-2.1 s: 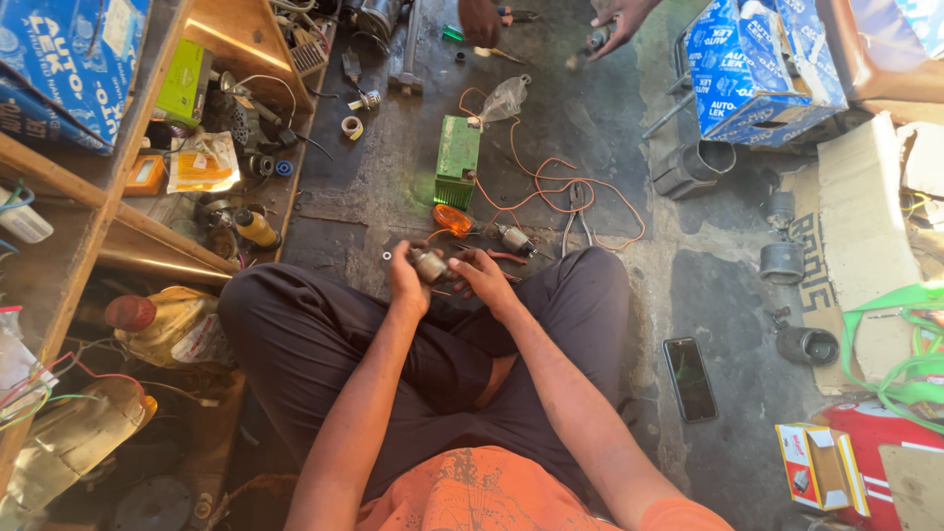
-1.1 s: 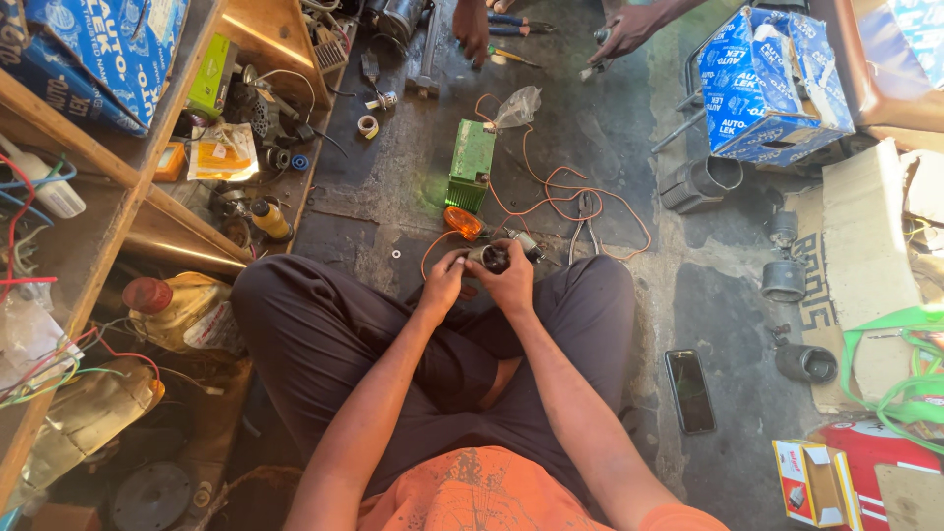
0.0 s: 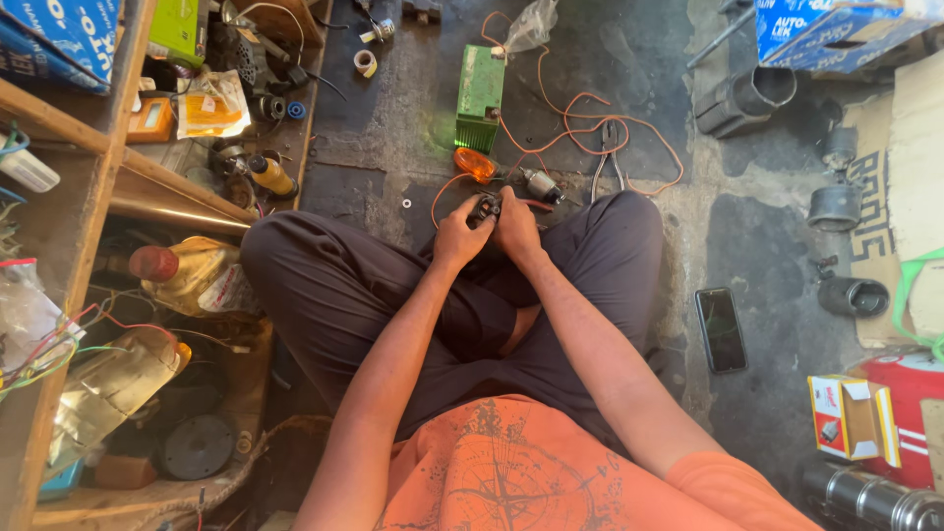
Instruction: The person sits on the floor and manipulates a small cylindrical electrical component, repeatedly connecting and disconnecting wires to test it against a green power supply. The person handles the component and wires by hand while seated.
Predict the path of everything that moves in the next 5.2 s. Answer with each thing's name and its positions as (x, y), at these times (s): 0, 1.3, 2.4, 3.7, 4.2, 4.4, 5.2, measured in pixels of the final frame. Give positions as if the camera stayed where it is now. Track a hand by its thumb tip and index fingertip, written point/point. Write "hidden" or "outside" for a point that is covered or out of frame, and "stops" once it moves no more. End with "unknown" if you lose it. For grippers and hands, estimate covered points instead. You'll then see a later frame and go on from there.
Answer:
right hand: (490, 216)/(501, 201) (484, 223)/(502, 202) (477, 225)/(492, 200) (476, 231)/(490, 200) (481, 220)/(494, 202) (485, 218)/(495, 204) (477, 225)/(485, 209)

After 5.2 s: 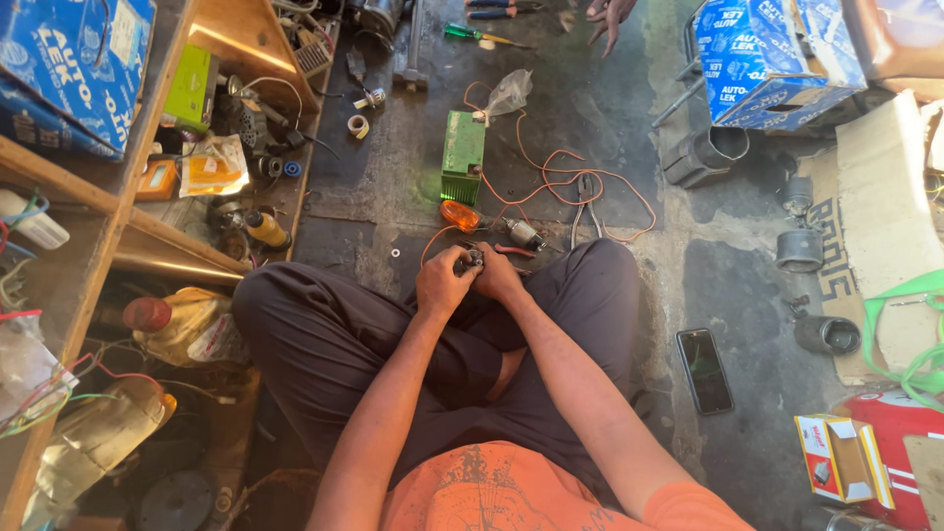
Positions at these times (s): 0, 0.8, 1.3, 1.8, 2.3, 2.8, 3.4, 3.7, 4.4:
left hand: (480, 266)/(465, 258) (470, 265)/(463, 256) (472, 268)/(463, 243) (480, 262)/(464, 244) (474, 261)/(459, 244) (472, 254)/(457, 237) (477, 257)/(460, 241) (480, 254)/(462, 234) (481, 250)/(463, 231)

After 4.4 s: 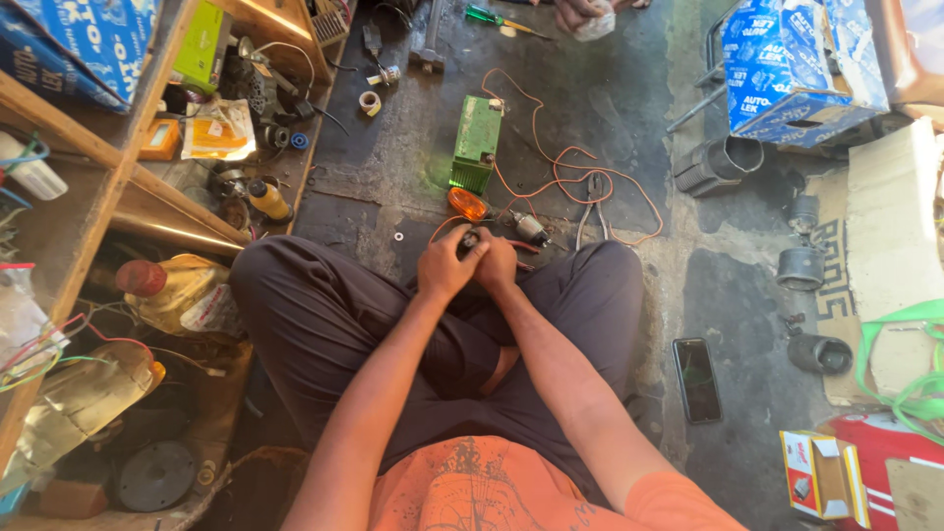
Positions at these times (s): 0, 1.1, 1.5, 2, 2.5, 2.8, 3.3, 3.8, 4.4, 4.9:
small cylindrical metal solenoid: (469, 240) (478, 236) (471, 231) (488, 225) (483, 230) (471, 239) (480, 235) (470, 241) (478, 223) (480, 223)
left hand: (488, 241)/(471, 220) (439, 223)/(422, 211) (419, 221)/(410, 218) (415, 222)/(413, 224) (414, 220)/(415, 224) (413, 224)/(418, 225) (413, 223)/(420, 226) (477, 251)/(463, 228) (443, 226)/(439, 223) (437, 228)/(435, 229)
right hand: (467, 248)/(474, 230) (457, 246)/(481, 235) (448, 236)/(472, 229) (464, 228)/(490, 225) (462, 233)/(488, 230) (449, 243)/(474, 236) (457, 235)/(479, 232) (458, 251)/(474, 241) (461, 234)/(484, 206) (463, 232)/(487, 214)

